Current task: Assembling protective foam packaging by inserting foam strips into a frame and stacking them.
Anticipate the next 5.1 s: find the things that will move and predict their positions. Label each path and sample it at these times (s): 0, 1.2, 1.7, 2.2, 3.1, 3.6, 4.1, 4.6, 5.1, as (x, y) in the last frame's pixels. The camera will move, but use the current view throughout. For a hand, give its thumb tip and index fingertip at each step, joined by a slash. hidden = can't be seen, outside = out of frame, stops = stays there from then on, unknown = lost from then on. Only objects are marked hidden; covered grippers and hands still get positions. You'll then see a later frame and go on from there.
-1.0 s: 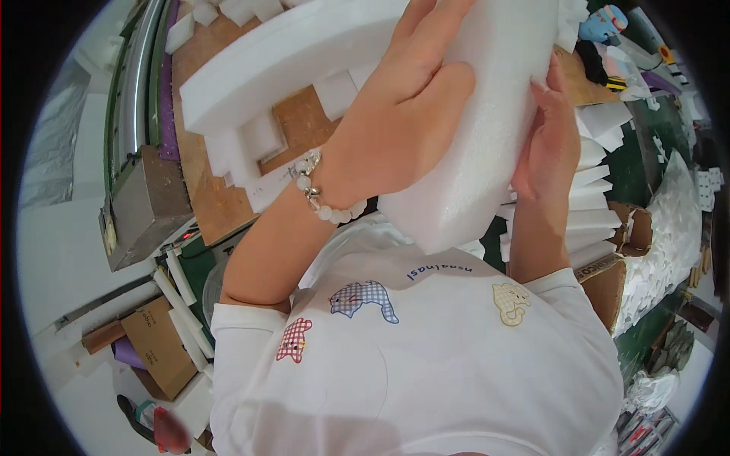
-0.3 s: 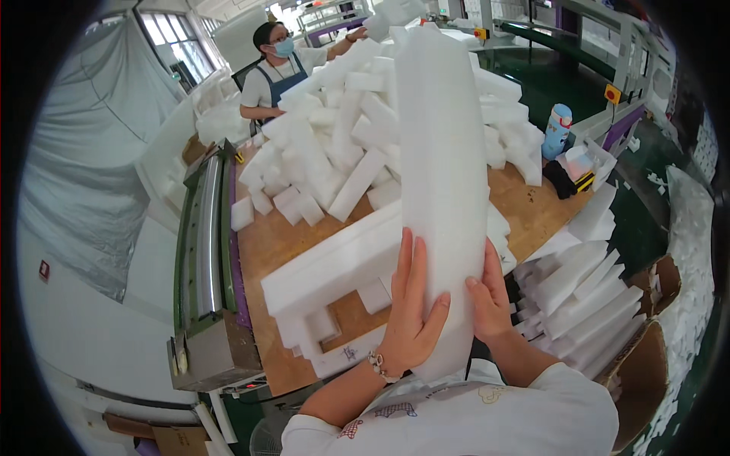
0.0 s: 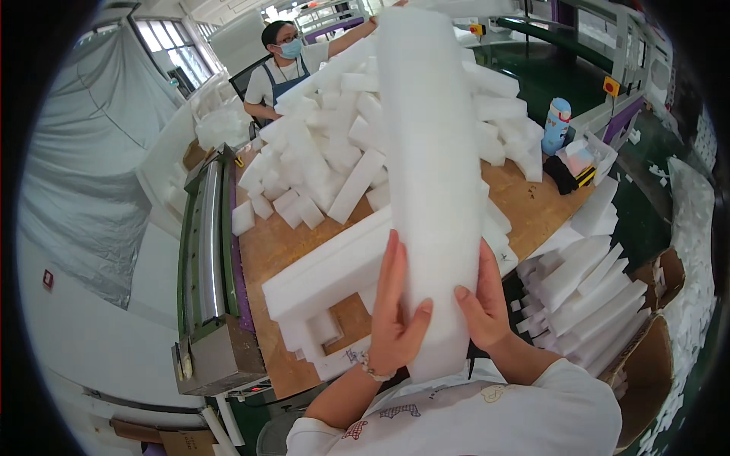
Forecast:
long white foam strip: (439, 165) (298, 254) (401, 312) (387, 265) (383, 271) (382, 272) (390, 269) (396, 268) (398, 267)
long white foam strip: (405, 177) (298, 299) (414, 348) (396, 290) (394, 297) (391, 298) (399, 293) (407, 291) (410, 288)
left hand: (425, 305)/(406, 243) (240, 321)/(237, 303) (307, 408)/(281, 384) (316, 356)/(293, 340) (317, 356)/(300, 343) (322, 356)/(306, 343) (319, 357)/(305, 344) (312, 357)/(300, 345) (305, 366)/(287, 349)
right hand: (456, 297)/(471, 235) (446, 323)/(465, 231) (555, 282)/(546, 233) (511, 238)/(506, 213) (518, 232)/(511, 217) (518, 230)/(514, 215) (513, 239)/(508, 222) (510, 242)/(505, 226) (514, 247)/(509, 222)

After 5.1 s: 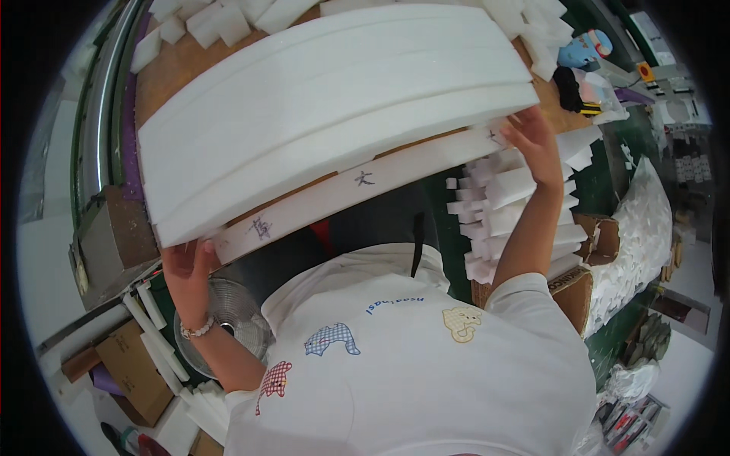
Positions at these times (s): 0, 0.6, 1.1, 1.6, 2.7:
long white foam strip: (342, 105) (322, 107) (316, 99) (320, 65) (315, 91)
long white foam strip: (354, 137) (333, 154) (333, 151) (334, 148) (334, 167)
left hand: (202, 244)/(180, 221) (154, 257)/(154, 224) (112, 295)/(96, 251) (150, 243)/(120, 210) (179, 243)/(147, 229)
right hand: (503, 130)/(505, 101) (571, 100)/(539, 80) (635, 128)/(614, 86) (574, 87)/(577, 68) (576, 106)/(564, 73)

